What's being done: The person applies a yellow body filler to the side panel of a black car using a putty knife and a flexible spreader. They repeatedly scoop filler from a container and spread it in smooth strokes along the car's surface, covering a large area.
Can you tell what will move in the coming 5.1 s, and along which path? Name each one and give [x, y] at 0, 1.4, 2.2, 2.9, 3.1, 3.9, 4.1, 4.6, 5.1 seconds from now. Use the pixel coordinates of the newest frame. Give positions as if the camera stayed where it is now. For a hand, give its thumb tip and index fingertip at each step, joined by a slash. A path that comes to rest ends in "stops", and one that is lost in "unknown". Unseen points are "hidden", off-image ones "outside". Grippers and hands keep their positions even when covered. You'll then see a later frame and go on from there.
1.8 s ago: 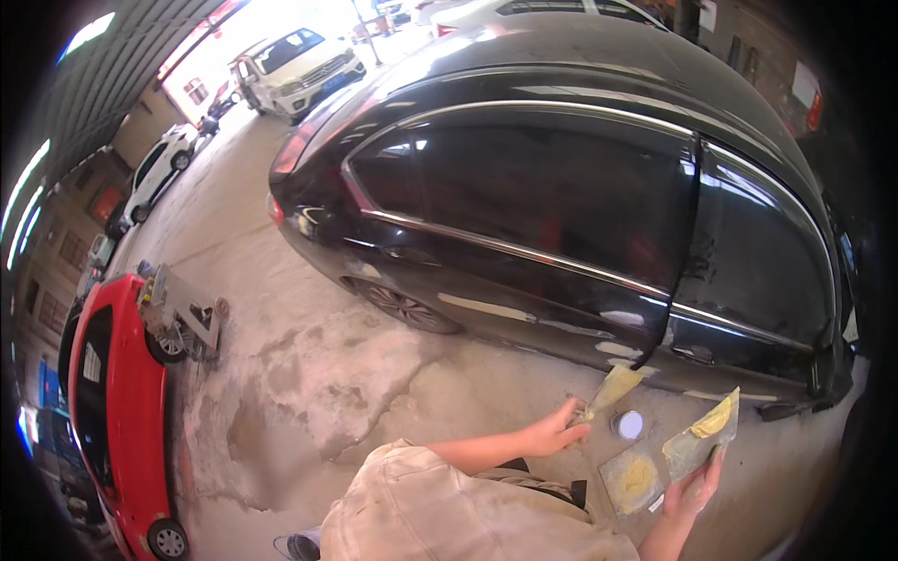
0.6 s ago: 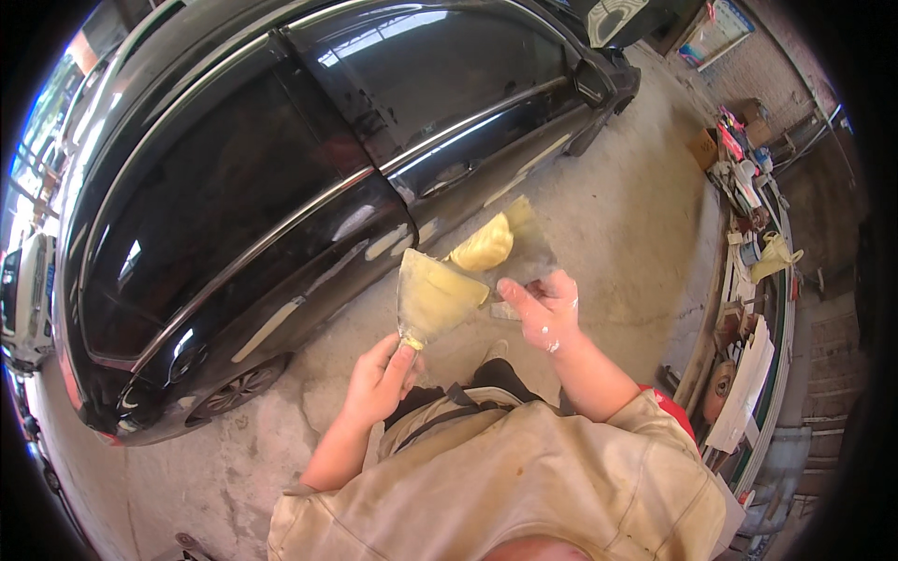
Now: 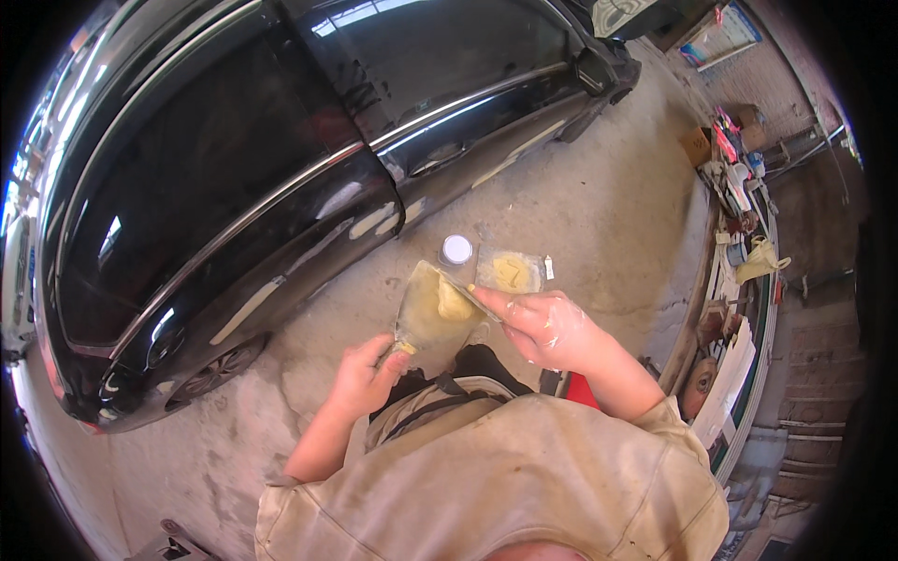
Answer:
putty knife with triangular blade: [428, 323] [386, 278] [322, 247] [286, 149] [274, 148] [266, 154] [208, 161] [266, 144] [289, 140]
flat rectangular metal spreader: [470, 297] [466, 289] [483, 247] [411, 205] [393, 195] [380, 191] [385, 197] [381, 200] [380, 193]
left hand: [404, 354]/[404, 349] [414, 334]/[400, 300] [362, 298]/[343, 278] [310, 193]/[301, 183] [304, 194]/[291, 183] [285, 187]/[276, 181] [238, 197]/[244, 195] [280, 167]/[268, 175] [300, 172]/[286, 172]
right hand: [512, 324]/[476, 289] [485, 316]/[471, 289] [484, 254]/[479, 245] [408, 219]/[412, 205] [393, 212]/[396, 189] [374, 205]/[379, 187] [378, 211]/[383, 193] [373, 213]/[380, 195] [372, 206]/[378, 189]

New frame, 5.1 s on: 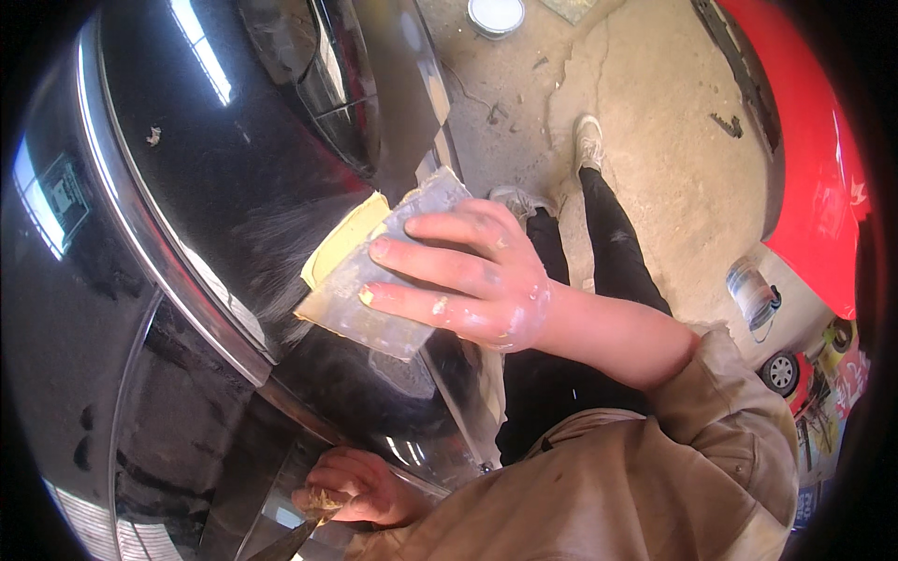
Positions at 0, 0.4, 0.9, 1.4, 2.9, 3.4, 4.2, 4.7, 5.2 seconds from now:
putty knife with triangular blade: [295, 537] [296, 537] [297, 539] [294, 537] [374, 455] [472, 415] [225, 549] [223, 545] [404, 420]
flat rectangular metal spreader: [389, 266] [361, 259] [409, 298] [402, 283] [643, 315] [599, 442] [399, 248] [399, 260] [535, 517]
left hand: [341, 484]/[339, 492] [334, 484]/[328, 486] [331, 485]/[331, 484] [326, 480]/[334, 487] [396, 496]/[412, 440] [452, 475]/[471, 433] outside/[303, 512] outside/[310, 510] [373, 461]/[411, 439]
right hand: [428, 300]/[381, 294] [403, 297]/[350, 290] [440, 327]/[395, 324] [432, 314]/[391, 314] [635, 381]/[629, 346] [663, 421]/[601, 480] [451, 284]/[379, 274] [452, 290]/[391, 278] [558, 488]/[507, 560]

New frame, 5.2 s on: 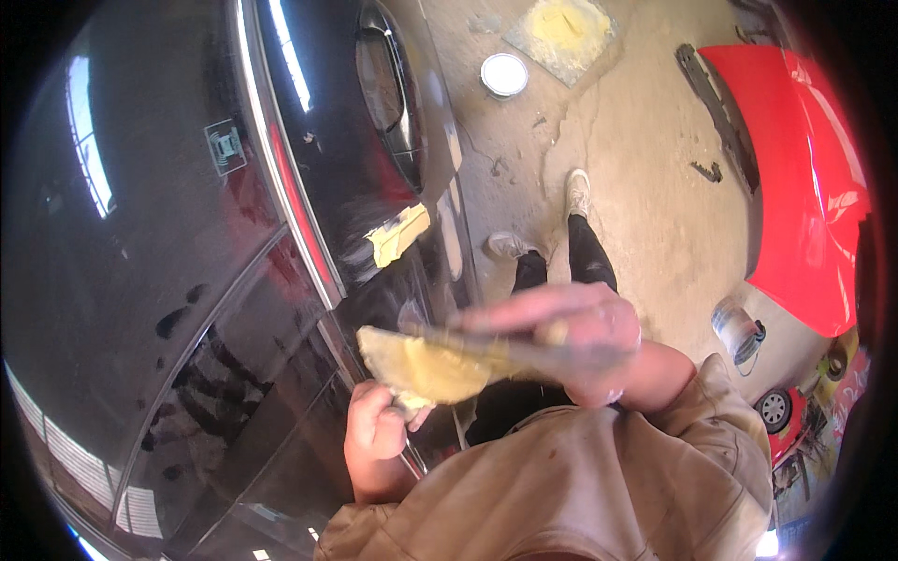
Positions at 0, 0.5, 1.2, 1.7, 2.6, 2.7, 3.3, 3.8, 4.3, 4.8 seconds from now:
putty knife with triangular blade: [417, 373] [288, 448] [269, 473] [280, 458] [285, 463] [287, 464] [473, 348] [467, 355] [285, 471] [305, 495]
flat rectangular metal spreader: [512, 351] [468, 279] [417, 255] [423, 251] [443, 231] [448, 229] [596, 206] [573, 324] [446, 262] [425, 253]
left hand: [390, 401]/[419, 395] [310, 489]/[360, 436] [324, 496]/[356, 464] [331, 478]/[356, 452] [346, 476]/[368, 456] [346, 479]/[375, 456] [442, 379]/[473, 360] [457, 392]/[490, 356] [305, 464]/[343, 433] [379, 460]/[364, 456]
right hand: [528, 357]/[497, 344] [499, 304]/[465, 319] [445, 279]/[427, 284] [451, 269]/[440, 276] [475, 245]/[463, 249] [481, 242]/[468, 248] [599, 242]/[581, 206] [616, 312]/[569, 315] [472, 290]/[443, 302] [449, 279]/[420, 287]

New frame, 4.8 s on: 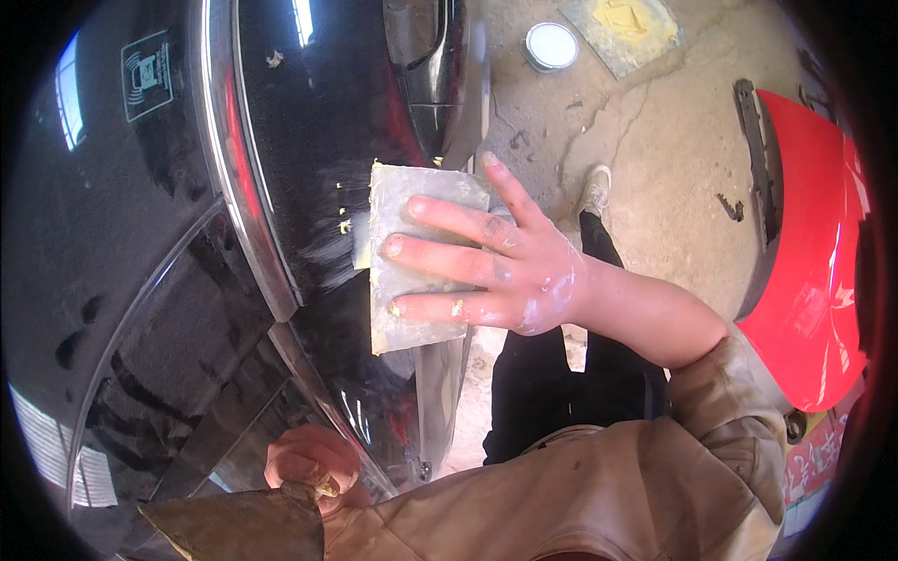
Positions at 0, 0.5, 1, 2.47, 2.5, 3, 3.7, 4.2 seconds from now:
putty knife with triangular blade: [253, 523] [253, 515] [253, 516] [340, 395] [345, 385] [343, 371] [328, 400] [340, 398]
flat rectangular metal spreader: [425, 257] [448, 259] [499, 257] [516, 401] [513, 407] [465, 435] [504, 328] [487, 190]
left hand: [334, 495]/[318, 481] [307, 483]/[327, 477] [289, 483]/[324, 476] [349, 467]/[389, 402] [357, 464]/[395, 392] [389, 433]/[400, 367] [357, 461]/[378, 392] [360, 456]/[384, 394]
right hand: [450, 295]/[410, 306] [469, 288]/[432, 298] [519, 275]/[481, 281] [518, 415]/[503, 418] [522, 416]/[513, 421] [478, 469]/[442, 479] [512, 338]/[508, 323] [501, 215]/[500, 174]

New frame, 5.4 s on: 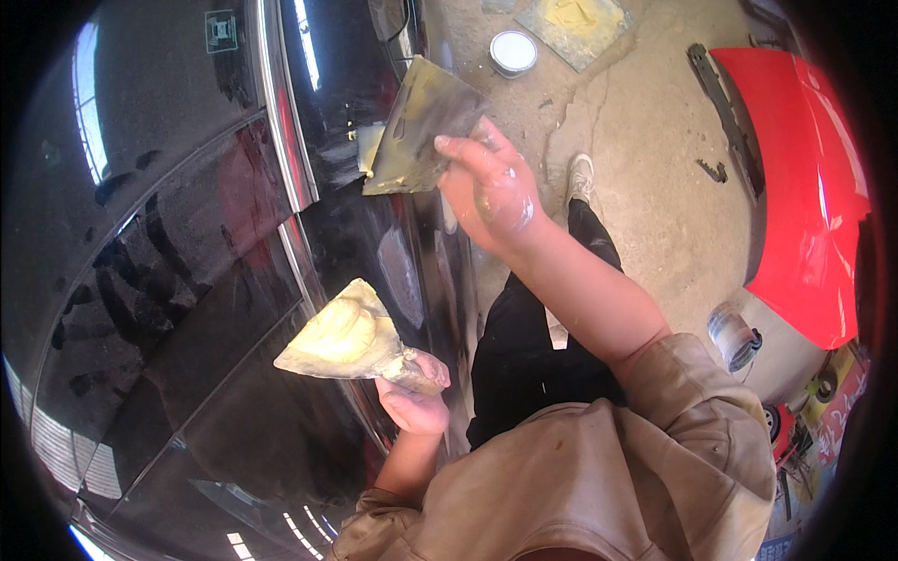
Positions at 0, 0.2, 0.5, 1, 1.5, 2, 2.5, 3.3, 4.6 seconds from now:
putty knife with triangular blade: [354, 341] [373, 351] [396, 404] [367, 379] [382, 294] [293, 368] [200, 441] [227, 447] [223, 446]
flat rectangular metal spreader: [421, 129] [491, 208] [510, 380] [479, 329] [480, 293] [491, 240] [427, 173] [416, 178] [416, 186]
left hand: [378, 403]/[394, 340] [381, 405]/[402, 342] [408, 406]/[430, 370] [363, 404]/[414, 348] [419, 346]/[434, 297] [327, 454]/[350, 363] [247, 486]/[264, 404] [263, 490]/[258, 404] [252, 491]/[264, 410]
right hand: [442, 144]/[431, 110] [510, 239]/[477, 200] [543, 371]/[511, 375] [509, 324]/[480, 313] [498, 339]/[463, 337] [532, 267]/[490, 255] [442, 207]/[414, 187] [427, 221]/[403, 193] [428, 229]/[403, 205]

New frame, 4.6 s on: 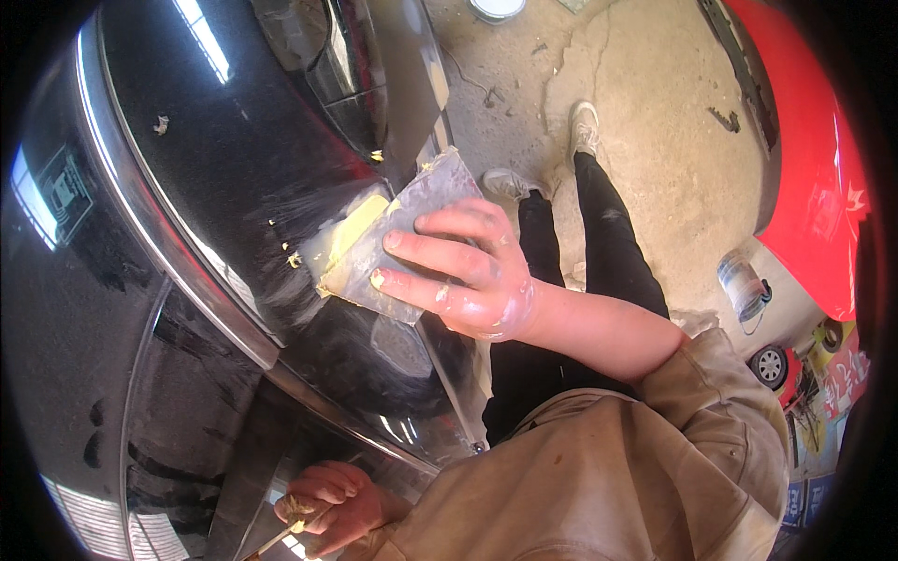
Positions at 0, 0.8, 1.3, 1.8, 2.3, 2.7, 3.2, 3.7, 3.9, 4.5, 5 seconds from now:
putty knife with triangular blade: [275, 540] [405, 432] [285, 521] [269, 538] [264, 537] [262, 539] [332, 511] [354, 472] [305, 540] [288, 515] [438, 465]
flat rectangular metal spreader: [403, 238] [497, 498] [487, 370] [401, 283] [423, 260] [432, 251] [510, 314] [478, 473] [446, 319] [429, 223] [511, 489]
left hand: outside/[298, 495] [392, 475]/[406, 428] [309, 523]/[346, 496] [298, 533]/[335, 503] [300, 516]/[335, 498] [299, 520]/[336, 499] [335, 486]/[386, 495] [379, 503]/[398, 478] [353, 536]/[384, 523] [317, 509]/[369, 503] [407, 500]/[447, 457]
right hand: [425, 287]/[389, 279] [553, 494]/[518, 504] [523, 377]/[486, 349] [407, 272]/[403, 254] [428, 231]/[416, 224] [439, 213]/[422, 209] [487, 213]/[474, 282] [427, 456]/[429, 458] [455, 282]/[435, 285] [433, 194]/[439, 196] [482, 466]/[453, 466]

